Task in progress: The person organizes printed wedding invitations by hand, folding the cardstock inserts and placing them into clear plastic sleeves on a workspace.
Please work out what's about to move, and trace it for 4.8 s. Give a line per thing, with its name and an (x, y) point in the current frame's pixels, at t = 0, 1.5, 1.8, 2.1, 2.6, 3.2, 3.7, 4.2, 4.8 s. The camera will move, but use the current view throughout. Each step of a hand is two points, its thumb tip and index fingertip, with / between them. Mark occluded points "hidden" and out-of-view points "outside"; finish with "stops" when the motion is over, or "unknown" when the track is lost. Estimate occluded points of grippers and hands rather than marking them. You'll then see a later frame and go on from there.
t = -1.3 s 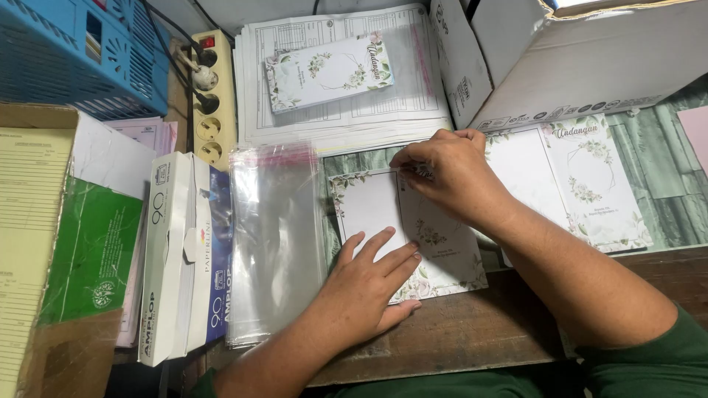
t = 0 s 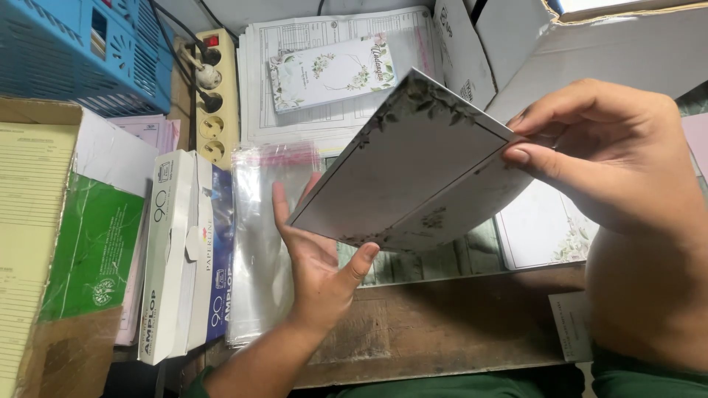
floral invitation card: (415, 171) (410, 189) (396, 175) (520, 156) (561, 188) (556, 189) (530, 175) stops
left hand: (370, 244)/(279, 185) (372, 236)/(359, 206) (357, 230)/(348, 201) (394, 267)/(387, 221) (410, 277)/(421, 258) (414, 283)/(423, 266) (416, 284)/(424, 268) (410, 292)/(389, 296) (396, 309)/(362, 308)
right hand: (512, 161)/(521, 129) (467, 187)/(467, 163) (492, 191)/(483, 149) (632, 144)/(644, 91) (619, 150)/(640, 129) (608, 159)/(633, 145) (600, 181)/(625, 161) (520, 231)/(534, 196) (368, 144)/(333, 88)

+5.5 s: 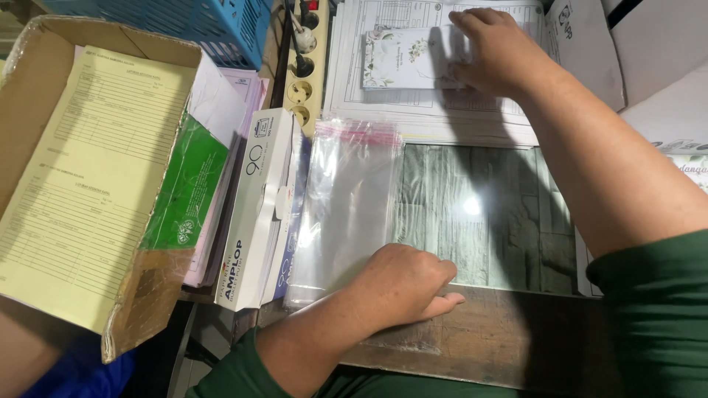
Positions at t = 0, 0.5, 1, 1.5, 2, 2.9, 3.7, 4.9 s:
floral invitation card: (423, 57) (431, 57) (423, 31) (497, 237) (475, 206) (455, 208) (479, 221) (537, 210)
clear plastic sleeve: (434, 57) (441, 59) (434, 35) (502, 242) (484, 210) (462, 214) (482, 227) (504, 213)
left hand: (460, 300)/(427, 290) (453, 286)/(422, 279) (457, 282)/(434, 271) (450, 247)/(431, 196) (424, 203)/(426, 190) (417, 212)/(416, 197) (425, 212)/(428, 200) (401, 195)/(394, 158)
right hand: (452, 74)/(454, 15) (453, 83)/(467, 30) (478, 46)/(480, 40) (583, 242)/(563, 195) (622, 237)/(630, 221) (634, 213)/(606, 209) outside/(582, 232) outside/(627, 204)

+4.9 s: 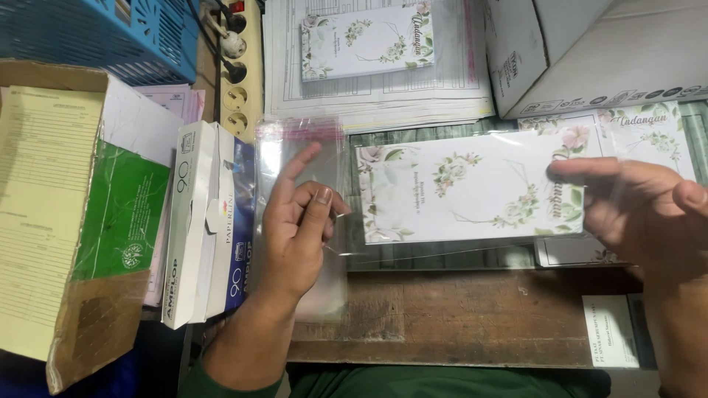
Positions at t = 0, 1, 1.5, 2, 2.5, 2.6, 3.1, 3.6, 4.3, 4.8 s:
floral invitation card: (472, 188) (550, 116) (549, 119) (543, 121) (540, 125) (537, 127) (533, 130) (530, 136) (530, 135) (537, 135)
clear plastic sleeve: (454, 193) (359, 227) (343, 216) (307, 219) (311, 217) (312, 217) (305, 217) (301, 220) stops
left hand: (325, 193)/(318, 155) (309, 262)/(307, 255) (319, 268)/(320, 257) (294, 286)/(281, 263) (313, 282)/(328, 254) (306, 280)/(323, 253) (286, 293)/(295, 253) (299, 291)/(301, 257) (302, 282)/(315, 244) (365, 312)/(316, 249)
right hand: (682, 184)/(558, 171) (704, 169)/(651, 113) (696, 163)/(644, 114) (686, 178)/(639, 116) (679, 150)/(628, 120) (675, 147)/(622, 118) (666, 145)/(615, 122) (672, 160)/(614, 124) (669, 158)/(612, 125) (617, 152)/(616, 119)

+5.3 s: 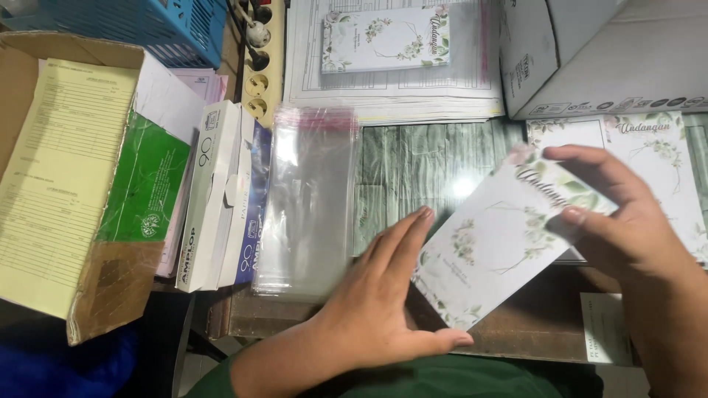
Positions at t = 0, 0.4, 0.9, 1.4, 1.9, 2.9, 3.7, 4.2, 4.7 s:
floral invitation card: (509, 238) (497, 222) (490, 215) (485, 199) (500, 203) (438, 206) (464, 195) (456, 202) (468, 207)
left hand: (465, 343)/(429, 211) (502, 299)/(458, 173) (487, 285)/(453, 173) (418, 239)/(442, 190) (422, 209)/(412, 155) (401, 222)/(442, 200) (417, 214)/(423, 183) (421, 233)/(422, 178) (428, 244)/(434, 183)
right hand: (565, 216)/(554, 161) (520, 238)/(517, 165) (501, 244)/(492, 181) (542, 222)/(516, 185) (597, 243)/(594, 217) (470, 286)/(453, 221) (515, 198)/(529, 156) (505, 205)/(494, 164) (508, 210)/(497, 185)

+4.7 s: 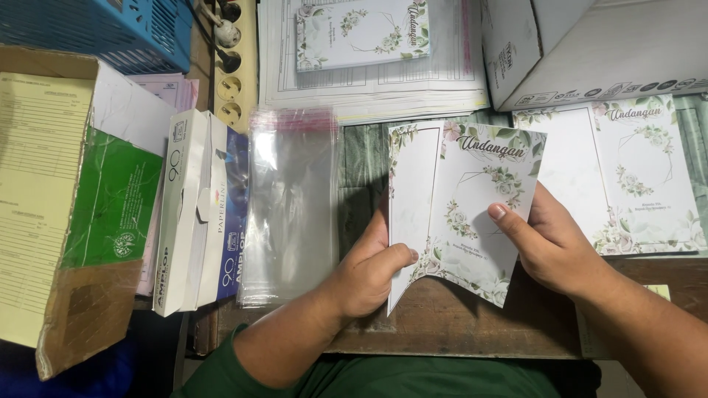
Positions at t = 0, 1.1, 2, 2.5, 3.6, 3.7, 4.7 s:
floral invitation card: (456, 210) (610, 177) (608, 179) (599, 147) stops
floral invitation card: (363, 33) (363, 33) (363, 33) (363, 33) (346, 32) (350, 35) (348, 25)
clear plastic sleeve: (377, 32) (377, 32) (377, 32) (377, 32) (361, 31) (365, 35) (364, 25)
left hand: (415, 252)/(420, 186) (415, 221)/(417, 169) (427, 232)/(448, 200) (461, 300)/(439, 300) (446, 295)/(430, 285) stops
right hand: (498, 211)/(486, 184) (672, 146)/(680, 171) (666, 129)/(697, 115) (511, 191)/(514, 181) (390, 72)/outside (403, 40)/(399, 3) (403, 0)/outside

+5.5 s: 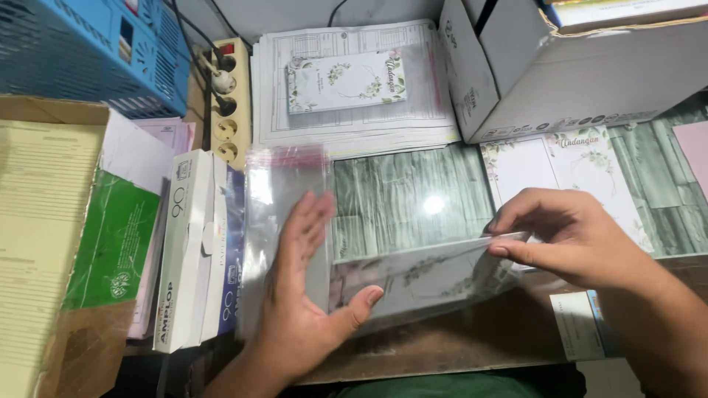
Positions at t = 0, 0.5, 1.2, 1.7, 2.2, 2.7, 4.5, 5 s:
floral invitation card: (426, 279) (378, 231) (373, 229) (379, 231) (401, 224) (450, 194) hidden (461, 191)
clear plastic sleeve: (439, 281) (396, 230) (390, 227) (397, 231) (405, 228) (387, 217) (296, 235) (288, 235)
left hand: (372, 290)/(318, 207) (326, 240)/(333, 236) (319, 237)/(327, 226) (324, 237)/(333, 225) (305, 226)/(293, 192) (254, 261)/(290, 250) (266, 300)/(271, 282) (303, 312)/(297, 291)
right hand: (497, 252)/(493, 234) (490, 224)/(491, 200) (528, 212)/(482, 189) (547, 206)/(480, 202) (545, 203)/(492, 203) (563, 167)/(523, 162) unknown

